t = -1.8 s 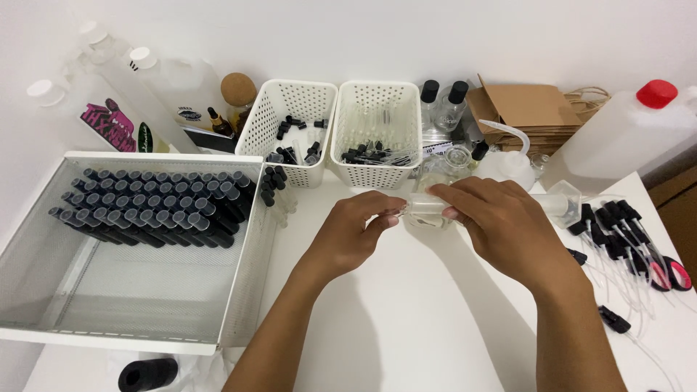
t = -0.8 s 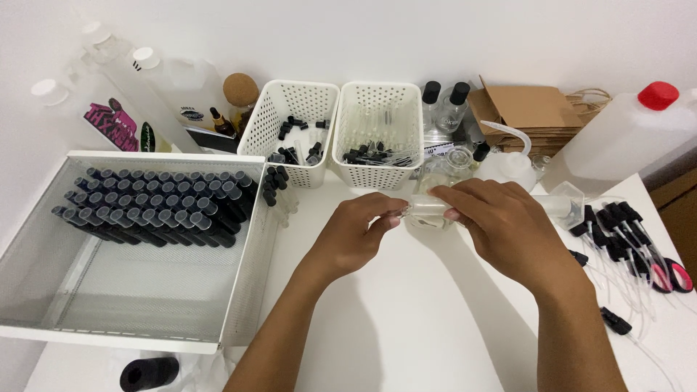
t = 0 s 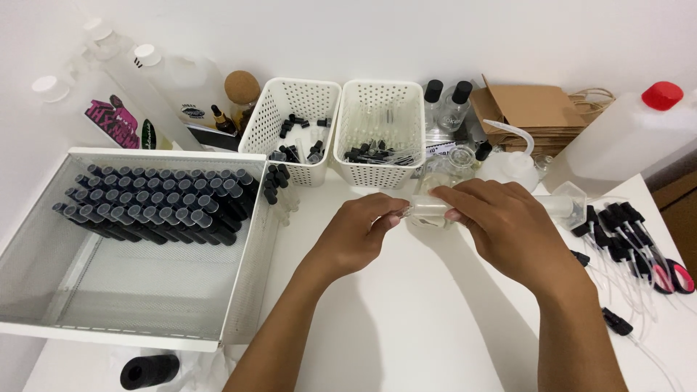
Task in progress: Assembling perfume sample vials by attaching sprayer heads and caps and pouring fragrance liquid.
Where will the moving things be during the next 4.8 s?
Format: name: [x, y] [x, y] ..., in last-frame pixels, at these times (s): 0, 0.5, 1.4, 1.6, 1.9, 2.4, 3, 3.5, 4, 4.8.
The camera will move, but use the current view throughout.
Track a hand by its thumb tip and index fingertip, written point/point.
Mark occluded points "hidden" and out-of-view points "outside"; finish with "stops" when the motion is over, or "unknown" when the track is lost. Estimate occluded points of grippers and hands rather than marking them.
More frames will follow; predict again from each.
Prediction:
clear plastic graduated cylinder: [492, 206] [492, 206] [493, 206] [494, 207] [496, 211] [497, 218] [485, 227] [447, 232] [439, 245] [439, 245]
small clear glass vial: [397, 215] [398, 216] [398, 216] [399, 216] [400, 220] [400, 231] [398, 225] [364, 201] [393, 206] [473, 181]
left hand: [393, 216]/[408, 209] [393, 217]/[409, 210] [392, 217]/[408, 210] [391, 218]/[409, 211] [390, 221]/[411, 220] [391, 231]/[394, 244] [395, 225]/[406, 231] [369, 198]/[367, 188] [396, 207]/[391, 191] [360, 146]/[364, 153]
right hand: [455, 212]/[437, 191] [453, 212]/[436, 191] [458, 212]/[436, 192] [459, 214]/[436, 194] [459, 221]/[434, 200] [452, 232]/[429, 212] [448, 239]/[440, 209] [453, 237]/[455, 210] [425, 230]/[437, 199] [458, 208]/[468, 190]

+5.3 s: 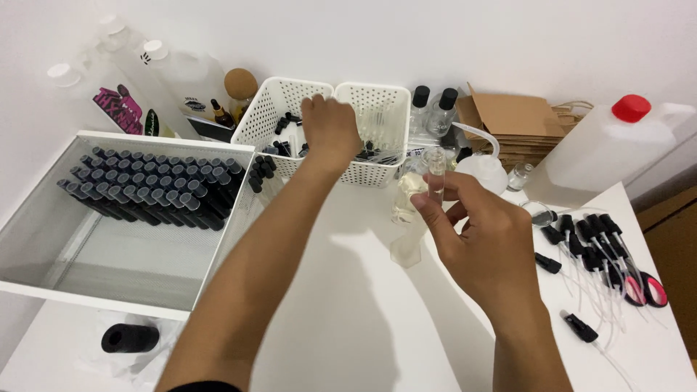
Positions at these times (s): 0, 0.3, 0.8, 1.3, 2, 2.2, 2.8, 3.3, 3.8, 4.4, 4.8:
small clear glass vial: [436, 179] [429, 176] [401, 192] [391, 197] [393, 193] [392, 192] [382, 202] [378, 191] [377, 190] [371, 198] [394, 184]
black sprayer head with dip tube: hidden [337, 125] [263, 140] [275, 151] [281, 148] [274, 144] [319, 167] [352, 157] [373, 157] [363, 162] [379, 145]
left hand: [353, 140]/[344, 129] [328, 124]/[317, 132] [248, 130]/[248, 140] [260, 149]/[259, 152] [264, 143]/[265, 149] [256, 139]/[258, 146] [307, 160]/[306, 166] [359, 166]/[356, 155] [351, 155]/[362, 134] [356, 164]/[390, 175] [389, 159]/[373, 166]
right hand: [419, 199]/[432, 182] [418, 199]/[425, 176] [408, 206]/[402, 177] [399, 212]/[391, 184] [401, 209]/[395, 181] [403, 208]/[397, 181] [392, 217]/[385, 186] [383, 213]/[394, 194] [379, 211]/[380, 209] [387, 207]/[362, 210] [387, 203]/[404, 193]

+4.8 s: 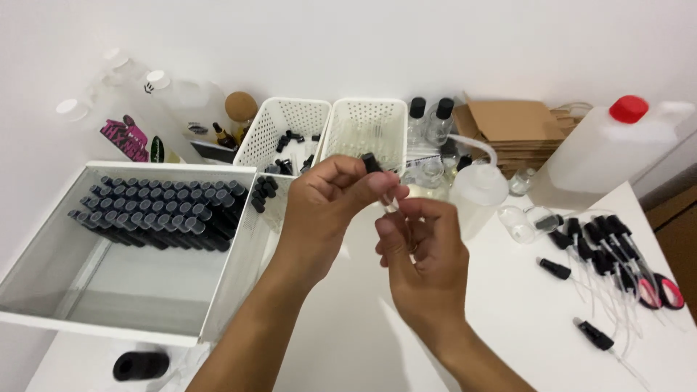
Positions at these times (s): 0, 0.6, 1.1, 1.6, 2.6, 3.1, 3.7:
small clear glass vial: [390, 204] [377, 209] [415, 212] [447, 211] [441, 217] [384, 240] hidden
black sprayer head with dip tube: [372, 167] [364, 177] [417, 174] [454, 166] [444, 183] [369, 220] hidden
left hand: [383, 180]/[368, 188] [368, 185]/[386, 189] [291, 137]/[300, 134] [274, 138]/[277, 140] [310, 123]/[311, 117] [354, 221]/[355, 194] [346, 296]/[362, 231]
right hand: [384, 223]/[401, 211] [390, 227]/[366, 231] [415, 228]/[414, 221] [445, 220]/[452, 213] [424, 224]/[419, 210] [384, 227]/[356, 248] [363, 270]/[386, 297]

